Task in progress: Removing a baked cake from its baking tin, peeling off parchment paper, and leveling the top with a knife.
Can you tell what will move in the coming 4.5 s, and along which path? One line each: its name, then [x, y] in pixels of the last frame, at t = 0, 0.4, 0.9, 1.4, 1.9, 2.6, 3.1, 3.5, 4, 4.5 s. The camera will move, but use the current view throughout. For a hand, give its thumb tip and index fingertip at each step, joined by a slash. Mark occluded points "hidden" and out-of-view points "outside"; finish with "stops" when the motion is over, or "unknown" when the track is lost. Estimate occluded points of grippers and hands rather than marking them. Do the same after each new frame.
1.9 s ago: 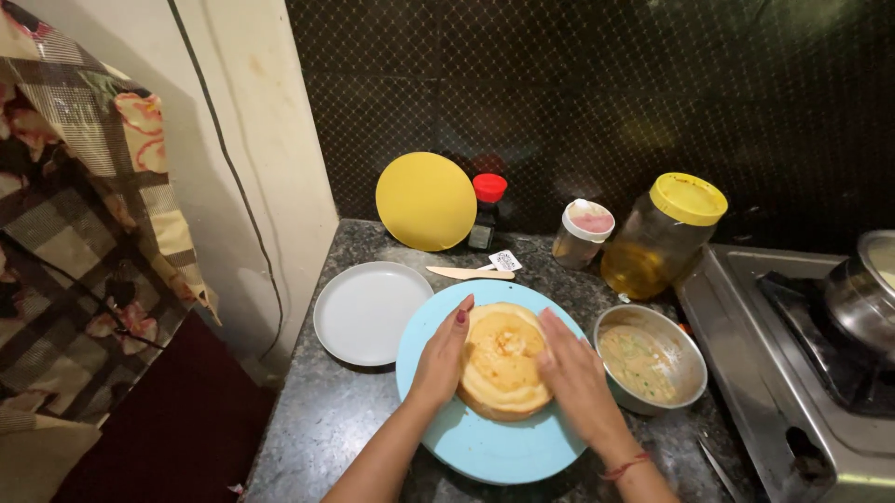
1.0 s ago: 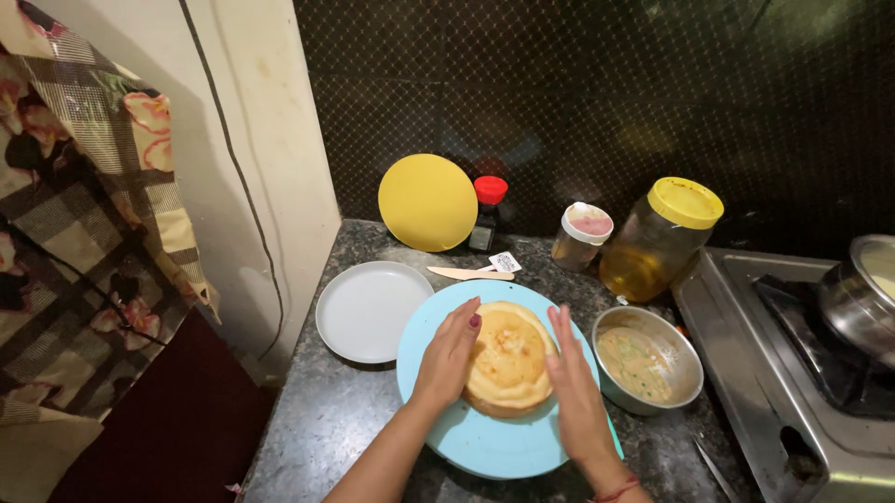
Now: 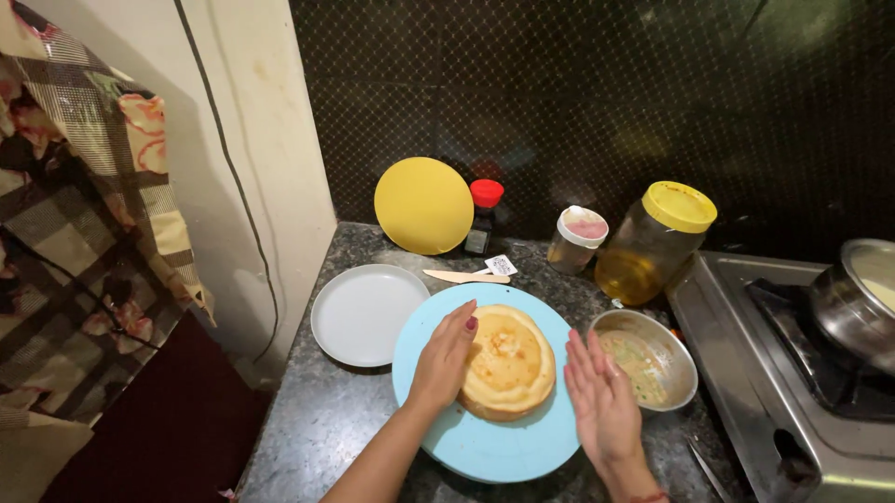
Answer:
round golden sponge cake: [506, 361] [505, 360] [502, 348] stops
left hand: [470, 323]/[474, 304] [446, 308]/[460, 302] [453, 302]/[465, 297] [455, 312]/[461, 299] [464, 309]/[465, 296] [472, 310]/[467, 294] stops
right hand: [613, 360]/[588, 332] [579, 347]/[569, 325] [555, 324]/[543, 308] [543, 330]/[543, 311] [543, 330]/[543, 311] [536, 327]/[540, 309] [534, 330]/[539, 309] [530, 332]/[540, 312] stops

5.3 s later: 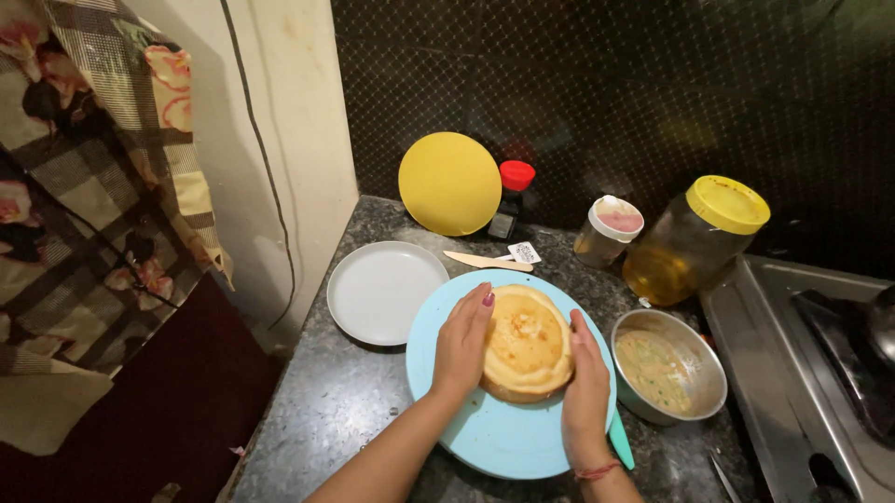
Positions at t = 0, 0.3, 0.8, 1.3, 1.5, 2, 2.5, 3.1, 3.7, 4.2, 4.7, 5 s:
round golden sponge cake: [526, 342] [524, 344] [526, 344] [525, 344] [525, 344] [525, 346] [522, 365] [522, 365] [516, 358] [514, 362] [526, 359] [525, 351]
knife with mint green handle: [617, 430] [617, 423] [618, 411] [619, 401] [620, 400] [659, 361] [547, 357] [586, 397] [608, 361] [612, 369] [594, 370] [598, 372]
left hand: [486, 301]/[488, 288] [499, 315]/[487, 289] [499, 315]/[487, 289] [495, 313]/[488, 289] [494, 311]/[488, 289] [491, 315]/[484, 290] [540, 319]/[524, 321] [469, 279]/[475, 273] [489, 331]/[455, 307] [506, 415]/[457, 290] [529, 417]/[477, 291] [539, 416]/[481, 295]
right hand: [580, 337]/[574, 313] [581, 337]/[582, 318] [605, 366]/[602, 340] [606, 402]/[617, 394] [615, 402]/[620, 397] [658, 382]/[675, 376] [557, 368]/[553, 358] [593, 391]/[588, 362] [604, 382]/[599, 338] [633, 372]/[607, 353] [587, 376]/[584, 351] [602, 366]/[592, 350]

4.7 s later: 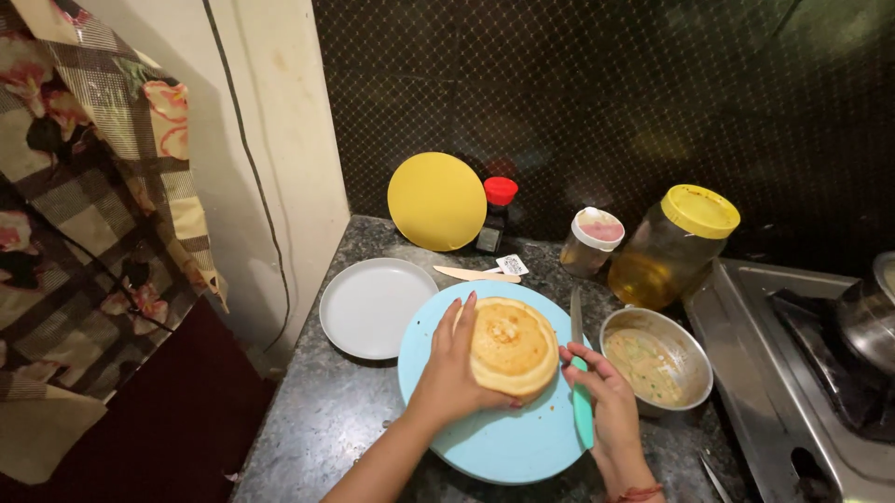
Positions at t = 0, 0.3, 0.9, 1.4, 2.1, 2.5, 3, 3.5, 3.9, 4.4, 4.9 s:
round golden sponge cake: [512, 349] [511, 343] [513, 349] [514, 352] [513, 354] [503, 351] [510, 344] [526, 349] [534, 355] [534, 366] [533, 364]
knife with mint green handle: [579, 363] [582, 364] [595, 377] [557, 412] [562, 402] [562, 398] [640, 397] [654, 416] [661, 428] [644, 468] [618, 433]
left hand: [519, 410]/[465, 293] [529, 408]/[470, 297] [516, 371]/[456, 309] [517, 366]/[460, 311] [499, 355]/[460, 312] [497, 374]/[451, 324] [504, 394]/[468, 299] [526, 346]/[480, 294] [542, 379]/[500, 302] [541, 418]/[513, 324] [541, 419]/[512, 322]
right hand: [574, 370]/[571, 348] [587, 361]/[577, 346] [600, 370]/[602, 344] [552, 406]/[550, 365] [561, 404]/[560, 362] [584, 414]/[556, 371] [639, 388]/[618, 376] [664, 410]/[637, 378] [654, 413]/[643, 408] [629, 452]/[615, 431] [586, 413]/[588, 409]

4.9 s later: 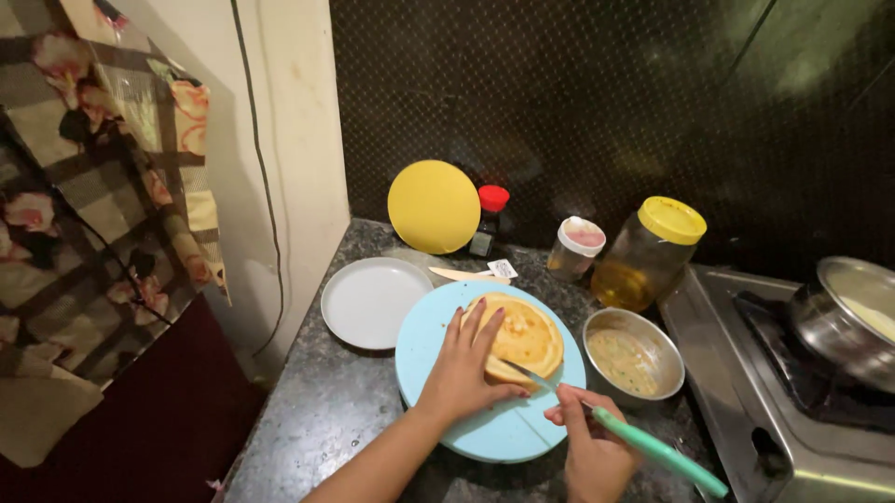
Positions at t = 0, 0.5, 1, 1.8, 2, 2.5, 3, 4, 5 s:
round golden sponge cake: [519, 341] [516, 338] [515, 327] [508, 303] stops
knife with mint green handle: [593, 409] [551, 431] [539, 387] [540, 372] [515, 373] [497, 356] [503, 396] stops
left hand: [525, 400]/[499, 310] [531, 387]/[473, 298] [521, 382]/[458, 303] [514, 352]/[455, 279] [505, 348]/[455, 280] [506, 335]/[455, 283] [504, 332]/[454, 280] [515, 347]/[456, 282] [496, 342]/[457, 283]
right hand: [565, 393]/[567, 390] [540, 415]/[549, 406] [529, 380]/[537, 356] [528, 363]/[540, 333] [488, 388]/[516, 330] [487, 393]/[504, 313] [494, 389]/[499, 359] stops

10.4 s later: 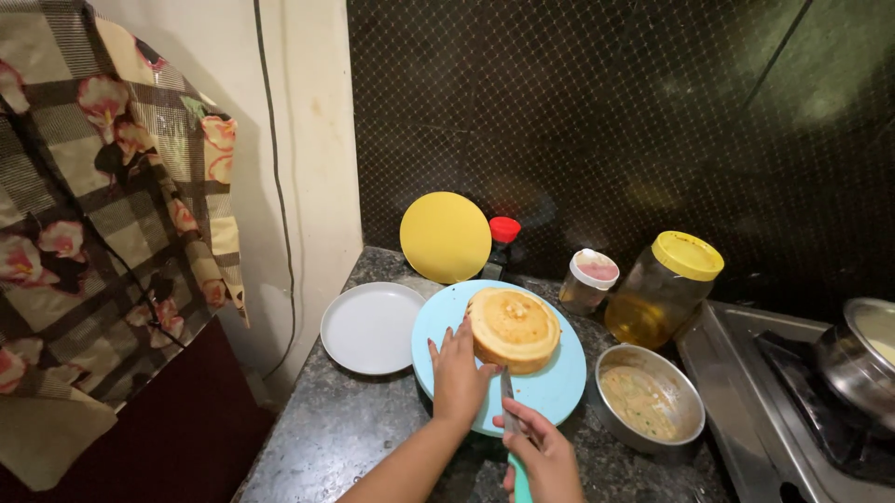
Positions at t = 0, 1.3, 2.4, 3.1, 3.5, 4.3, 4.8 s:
knife with mint green handle: [512, 440] [531, 426] [536, 420] [532, 424] [530, 422] [525, 419] [522, 419]
left hand: [497, 370]/[465, 317] [497, 367]/[448, 289] [497, 352]/[455, 292] [498, 353]/[456, 294] [497, 350]/[456, 296] [494, 340]/[457, 295] [494, 339]/[458, 296]
right hand: [507, 437]/[505, 405] [526, 415]/[530, 387] [528, 412]/[533, 388] [519, 416]/[526, 392] [519, 414]/[524, 388] [511, 406]/[517, 381] [511, 409]/[516, 385]

